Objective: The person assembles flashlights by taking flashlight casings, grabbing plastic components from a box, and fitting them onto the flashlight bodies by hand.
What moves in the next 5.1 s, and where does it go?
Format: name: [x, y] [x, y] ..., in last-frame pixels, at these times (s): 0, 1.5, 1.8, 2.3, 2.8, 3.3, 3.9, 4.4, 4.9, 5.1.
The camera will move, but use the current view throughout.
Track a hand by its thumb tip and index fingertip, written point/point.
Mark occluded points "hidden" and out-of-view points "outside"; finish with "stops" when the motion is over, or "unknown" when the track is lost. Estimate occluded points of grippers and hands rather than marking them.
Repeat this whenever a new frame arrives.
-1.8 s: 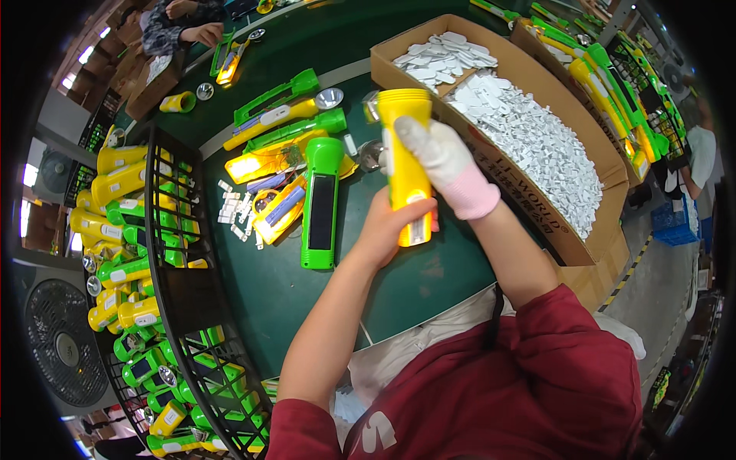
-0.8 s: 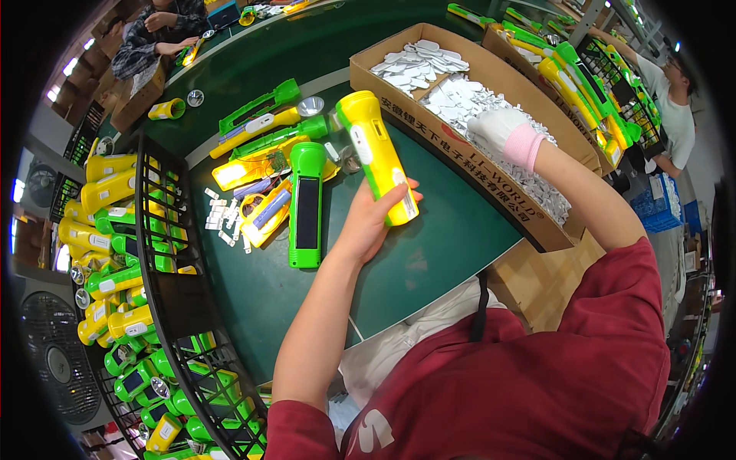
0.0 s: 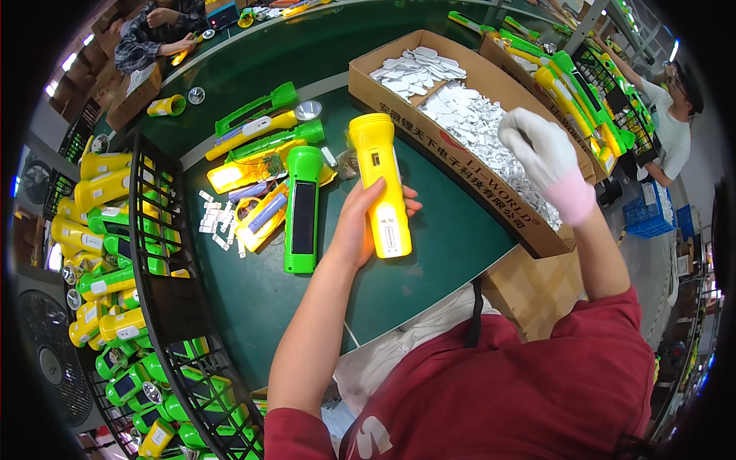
yellow and green flashlight: [382, 185] [372, 179] [374, 178] [374, 180] [375, 183] [372, 180] [375, 180] [372, 178] [412, 199] [379, 176]
left hand: [378, 177]/[396, 176] [389, 183]/[377, 171] [390, 186]/[382, 169] [390, 185]/[380, 168] [387, 186]/[383, 171] [383, 181]/[375, 170] [384, 184]/[373, 168] [391, 187]/[371, 166] [408, 208]/[429, 181] [393, 195]/[386, 162]
right hand: [508, 133]/[506, 139] [385, 164]/[387, 154] [385, 161]/[389, 128] [386, 162]/[383, 127] [380, 163]/[376, 131] [372, 160]/[363, 145] [373, 152]/[366, 145] [377, 163]/[369, 136] [451, 266]/[460, 194] [426, 228]/[432, 176]

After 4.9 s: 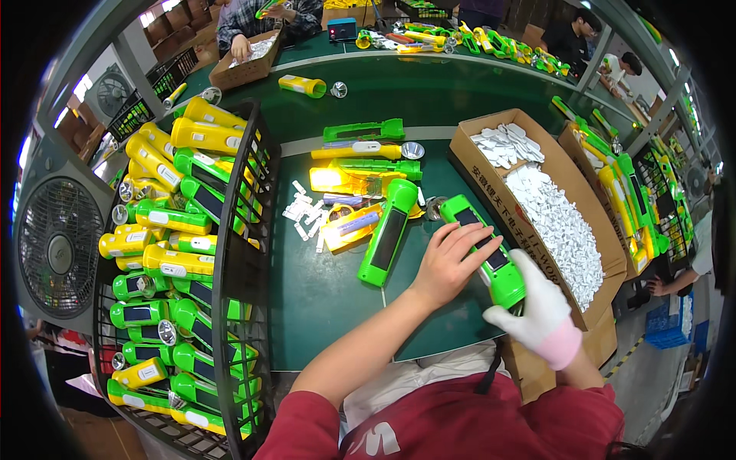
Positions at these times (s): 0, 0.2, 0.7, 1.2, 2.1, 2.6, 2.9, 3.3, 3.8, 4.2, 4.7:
yellow and green flashlight: [483, 251] [469, 225] [438, 97] [422, 85] [446, 89] stops
yellow flashlight body half with reflector: [360, 149] [360, 149] [360, 149] [360, 149] [360, 149] [353, 150] [360, 148] [354, 143] [448, 267] [458, 254] [440, 223]
green flashlight casing half with solar panel: [363, 130] [363, 130] [363, 130] [363, 130] [363, 130] [363, 130] [354, 132] [353, 129] [460, 227] [464, 217] [458, 210]
left hand: [473, 258]/[498, 241] [464, 244]/[472, 215] [477, 250]/[473, 243] [475, 256]/[471, 249] [482, 254]/[473, 254] [482, 253]/[473, 253] [480, 257]/[475, 251] [478, 256]/[473, 248] [435, 209]/[488, 246] [462, 231]/[471, 224] [440, 216]/[463, 220]
right hand: [494, 313]/[517, 258] [486, 277]/[501, 238] [433, 104]/[452, 102] [420, 99]/[430, 96] [350, 156]/[354, 127] [361, 158]/[362, 138] [361, 158]/[363, 126] [364, 155]/[367, 134] [474, 247]/[459, 222] [479, 261]/[487, 227] [453, 258]/[477, 214]

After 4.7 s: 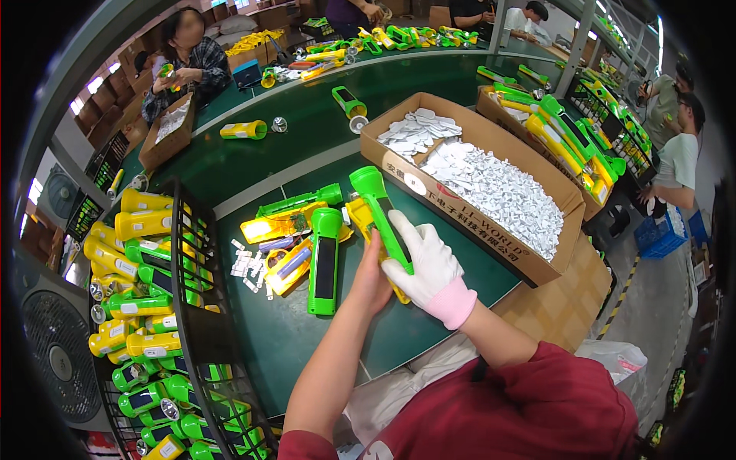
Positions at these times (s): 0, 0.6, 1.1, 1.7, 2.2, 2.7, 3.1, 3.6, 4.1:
green flashlight casing half with solar panel: [383, 219] [379, 235] [378, 235] [376, 240] [377, 246] [375, 243] [373, 241] [370, 242] [392, 238]
left hand: [368, 231]/[395, 225] [371, 230]/[385, 221] [379, 230]/[386, 220] [378, 231]/[386, 222] [387, 234]/[385, 229] [388, 236]/[387, 233] [392, 235]/[398, 233] [395, 236]/[398, 231] [377, 235]/[390, 228]
right hand: [390, 267]/[400, 217] [393, 275]/[398, 229] [397, 270]/[405, 229] [395, 274]/[402, 230] [398, 277]/[403, 234] [391, 282]/[396, 240] [391, 280]/[397, 239] [398, 277]/[399, 239] [419, 300]/[418, 258]

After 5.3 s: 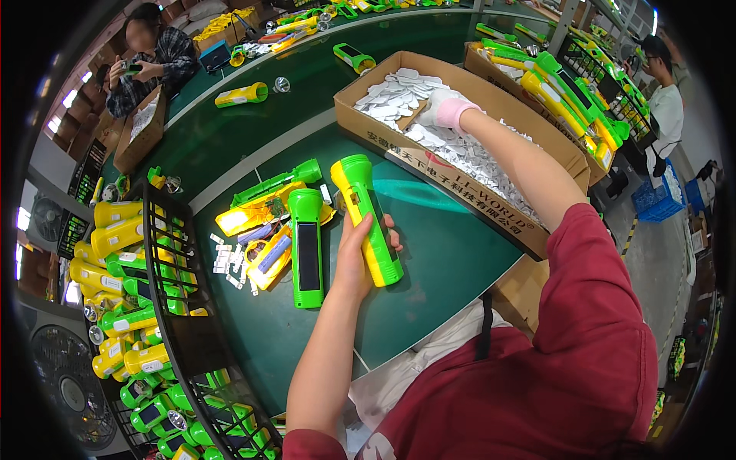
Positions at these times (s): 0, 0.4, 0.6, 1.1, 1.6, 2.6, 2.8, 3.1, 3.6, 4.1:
white oval plastic switch cover: hidden hidden hidden [450, 91] [370, 193] [375, 178] [369, 190] [367, 192] [377, 177] [357, 195]
left hand: [366, 214]/[373, 208] [371, 213]/[370, 199] [372, 214]/[371, 200] [382, 215]/[374, 196] [367, 215]/[363, 194] [375, 218]/[364, 195] [371, 213]/[364, 197] [377, 214]/[367, 199] [375, 214]/[356, 197] [373, 213]/[360, 198]
right hand: [427, 119]/[434, 119] [421, 132]/[425, 124] [428, 136]/[431, 127] [454, 94]/[455, 85] [382, 177]/[373, 174] [374, 187]/[369, 178] [373, 178]/[368, 181] [371, 178]/[368, 193] [377, 162]/[374, 175] [373, 189]/[369, 185]

